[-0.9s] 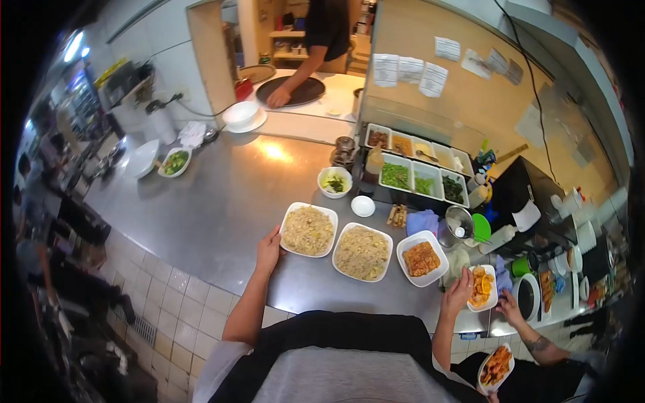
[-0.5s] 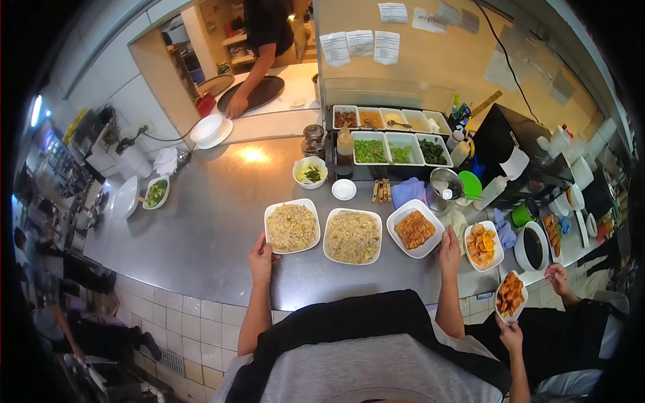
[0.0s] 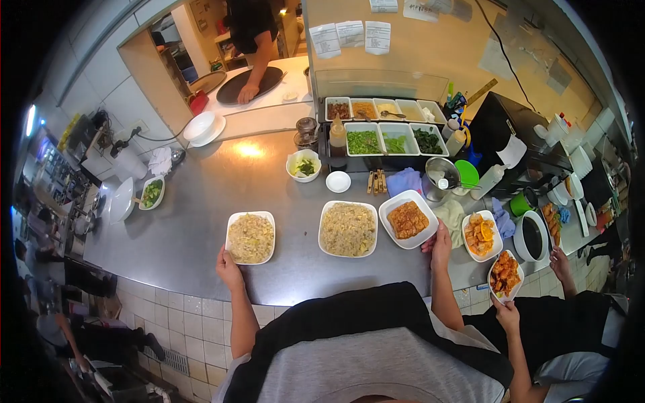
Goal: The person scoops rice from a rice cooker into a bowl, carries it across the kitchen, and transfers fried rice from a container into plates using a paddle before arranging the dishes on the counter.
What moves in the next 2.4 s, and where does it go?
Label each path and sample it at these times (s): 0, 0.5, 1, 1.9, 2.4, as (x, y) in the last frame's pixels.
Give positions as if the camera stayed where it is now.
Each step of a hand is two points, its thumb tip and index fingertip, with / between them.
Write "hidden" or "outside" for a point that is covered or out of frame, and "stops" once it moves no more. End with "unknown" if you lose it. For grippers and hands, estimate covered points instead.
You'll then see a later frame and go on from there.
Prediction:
white square plate of fried rice: (348, 229) (348, 229) (348, 228) (212, 241) (192, 231)
white square plate with browned cutlet: (408, 220) (408, 219) (406, 220) (310, 218) (244, 172)
left hand: (226, 251)/(225, 244) (244, 257)/(230, 249) (328, 251)/(328, 237) (210, 276)/(208, 264) (187, 253)/(187, 247)
right hand: (442, 225)/(436, 219) (435, 229)/(437, 217) (429, 236)/(432, 216) (341, 235)/(334, 211) (259, 181)/(261, 166)

